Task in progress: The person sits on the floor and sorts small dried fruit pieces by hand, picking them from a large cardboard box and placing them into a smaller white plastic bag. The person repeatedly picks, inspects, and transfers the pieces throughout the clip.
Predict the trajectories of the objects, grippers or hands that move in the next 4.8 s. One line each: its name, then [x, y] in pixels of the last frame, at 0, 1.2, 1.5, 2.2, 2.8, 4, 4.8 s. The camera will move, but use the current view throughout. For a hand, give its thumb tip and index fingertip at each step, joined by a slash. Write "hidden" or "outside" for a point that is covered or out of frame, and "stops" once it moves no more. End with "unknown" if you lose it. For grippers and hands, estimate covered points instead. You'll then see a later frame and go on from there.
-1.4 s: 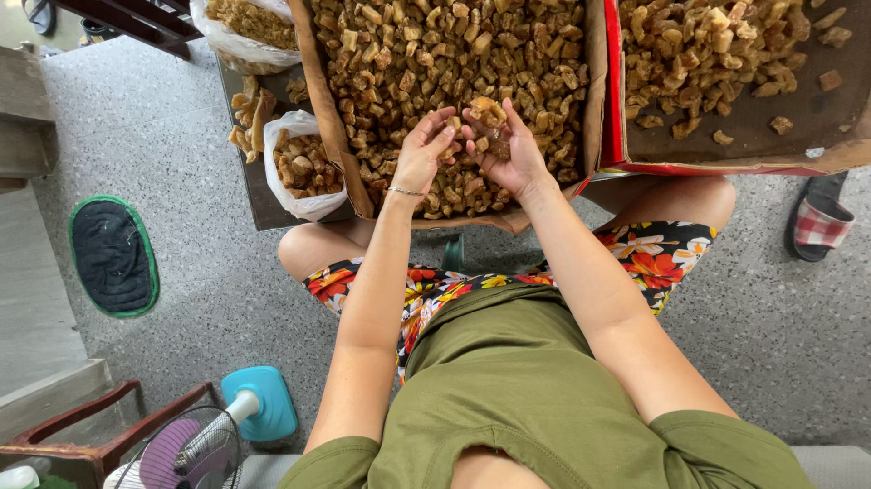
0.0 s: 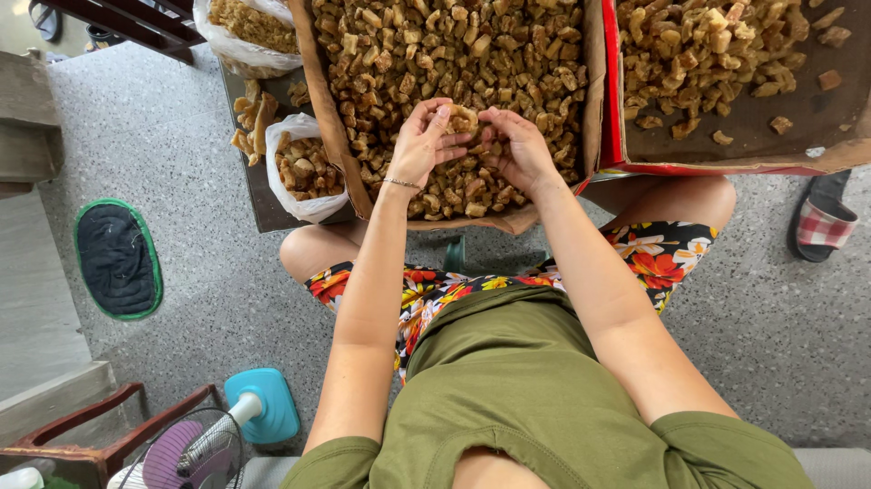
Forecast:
left hand: [441, 112]/[449, 106] [455, 137]/[451, 105] [462, 141]/[462, 121] [457, 134]/[462, 120] [465, 123]/[478, 114] [454, 124]/[461, 105] [440, 126]/[448, 116]
right hand: [492, 112]/[482, 114] [489, 109]/[476, 115] [468, 122]/[466, 127] [474, 121]/[468, 121] [477, 124]/[479, 116] [503, 100]/[496, 105] [504, 113]/[487, 108]

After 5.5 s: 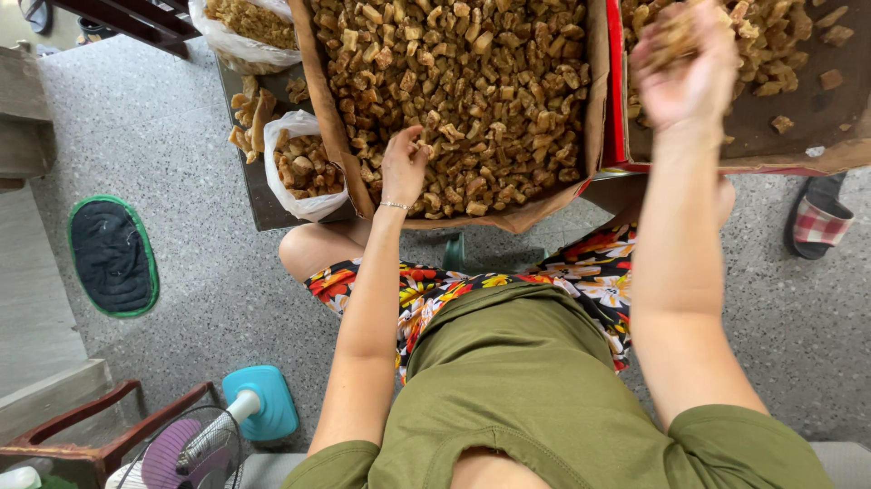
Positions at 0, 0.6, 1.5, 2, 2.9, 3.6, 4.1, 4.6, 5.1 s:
handful of golden-brown dried pieces: hidden [459, 124] [468, 131] [521, 160] [502, 142] [485, 127] [502, 129] [515, 129] [505, 131]
left hand: [424, 149]/[418, 127] [450, 123]/[453, 132] [464, 132]/[456, 122] [420, 119]/[416, 88] [453, 131]/[457, 110] [441, 83]/[446, 57] [434, 170]/[422, 145] [437, 174]/[418, 144] [419, 132]/[426, 119]
right hand: [711, 12]/[690, 12] [514, 100]/[502, 96] [485, 119]/[480, 124] [532, 120]/[515, 124] [519, 105]/[495, 103] [514, 96]/[476, 92] [522, 96]/[499, 90] [545, 100]/[517, 94] [540, 99]/[506, 92]

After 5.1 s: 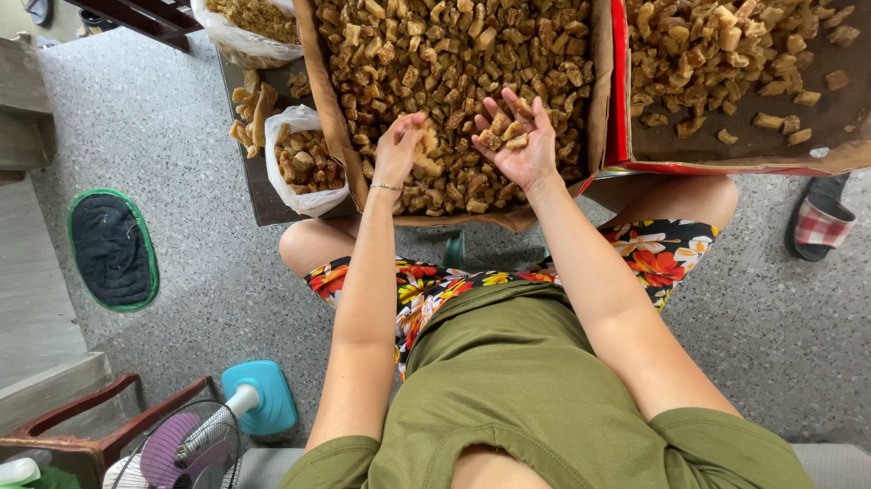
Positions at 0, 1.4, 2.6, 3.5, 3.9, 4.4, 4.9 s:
handful of golden-brown dried pieces: [505, 130] [487, 128] hidden hidden hidden hidden hidden
handful of golden-brown dried pieces: [426, 149] [459, 159] [450, 131] [468, 120] [466, 130] [464, 131] [458, 132]
left hand: [419, 131]/[426, 118] [456, 105]/[474, 98] [432, 121]/[444, 104] [462, 122]/[466, 116] [447, 117]/[463, 117] [464, 119]/[463, 119] [440, 107]/[447, 117]
right hand: [540, 98]/[506, 91] [516, 93]/[476, 95] unknown

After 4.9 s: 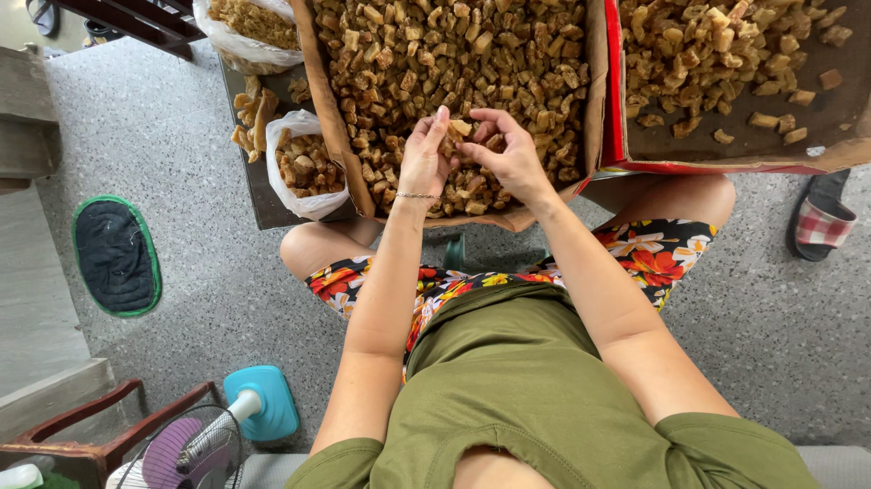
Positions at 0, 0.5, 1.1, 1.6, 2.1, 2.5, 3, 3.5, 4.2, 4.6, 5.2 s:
handful of golden-brown dried pieces: [457, 136] [459, 138] [468, 148] [476, 123] [478, 126] [481, 132] [478, 139] [507, 132] hidden hidden hidden
left hand: [439, 111]/[446, 121] [447, 120]/[456, 121] [426, 112]/[446, 120] [475, 136]/[465, 113] [466, 126]/[470, 115] [469, 131]/[471, 117] [470, 139]/[479, 125] [432, 133]/[436, 110] [489, 193]/[489, 151] [487, 192]/[488, 154] [447, 124]/[454, 111]
right hand: [470, 148]/[473, 117] [473, 131]/[464, 129] [480, 118]/[454, 108] [497, 114]/[484, 99] [492, 118]/[482, 114] [491, 129]/[478, 128] [506, 117]/[475, 123] [525, 93]/[507, 101] [540, 70]/[569, 30] [504, 129]/[536, 92] [498, 101]/[482, 87]

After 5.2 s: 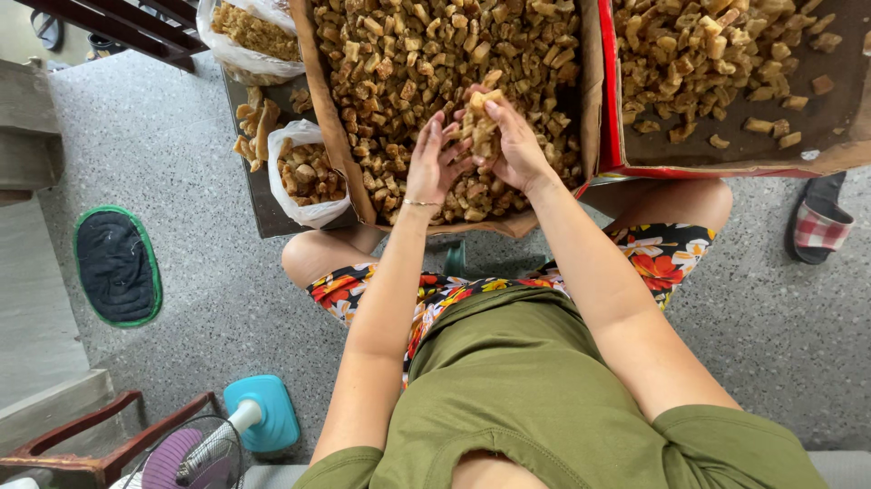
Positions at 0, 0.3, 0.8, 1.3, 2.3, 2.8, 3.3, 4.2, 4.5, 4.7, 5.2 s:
handful of golden-brown dried pieces: [479, 125] [466, 129] [461, 134] [445, 139] [453, 130] [460, 132] [467, 135] [470, 142] [487, 144] [476, 141] [469, 140]
left hand: [441, 129]/[447, 116] [441, 117]/[446, 99] [435, 117]/[440, 104] [414, 114]/[422, 109] [448, 138]/[443, 118] [435, 129]/[443, 114] [447, 126]/[455, 124] [420, 112]/[436, 119] [482, 148]/[483, 122] [455, 133]/[447, 110] [440, 127]/[446, 118]
right hand: [490, 105]/[474, 91] [494, 98]/[456, 111] [487, 105]/[458, 115] [485, 112]/[458, 116] [463, 140]/[462, 126] [474, 134]/[464, 122] [468, 137]/[461, 128] [477, 137]/[472, 125] [489, 118]/[480, 121] [490, 121]/[473, 117] [484, 123]/[467, 119]

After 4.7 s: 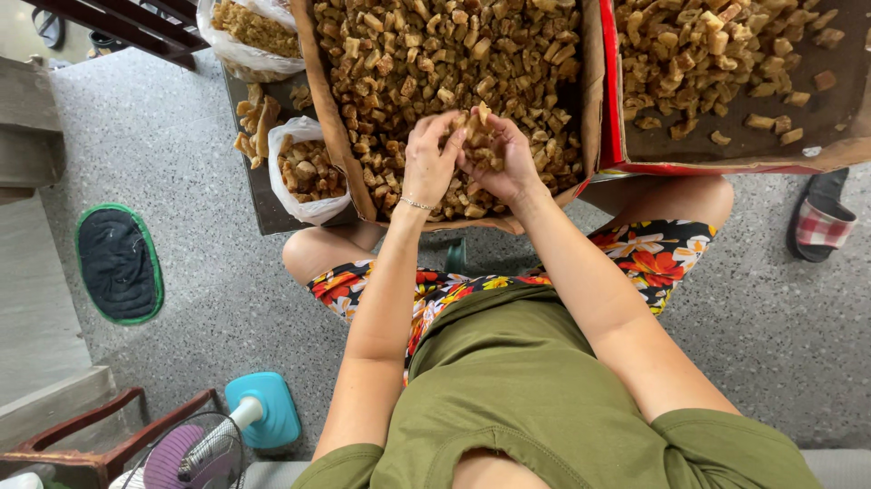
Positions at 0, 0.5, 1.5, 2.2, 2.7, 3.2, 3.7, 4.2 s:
handful of golden-brown dried pieces: [479, 139] [472, 138] [486, 152] [641, 29] hidden hidden hidden hidden
handful of golden-brown dried pieces: hidden hidden hidden hidden hidden [481, 130] [474, 147] [483, 148]
left hand: [458, 131]/[451, 108] [443, 125]/[449, 116] [446, 125]/[453, 116] [485, 197]/[472, 146] [476, 183]/[476, 141] [445, 124]/[460, 115] [459, 123]/[471, 135] [459, 118]/[472, 106]
right hand: [493, 119]/[476, 114] [487, 121]/[471, 117] [494, 114]/[479, 121] outside [517, 128]/[516, 97] [515, 120]/[496, 108] [498, 133]/[487, 133] [504, 107]/[471, 119]

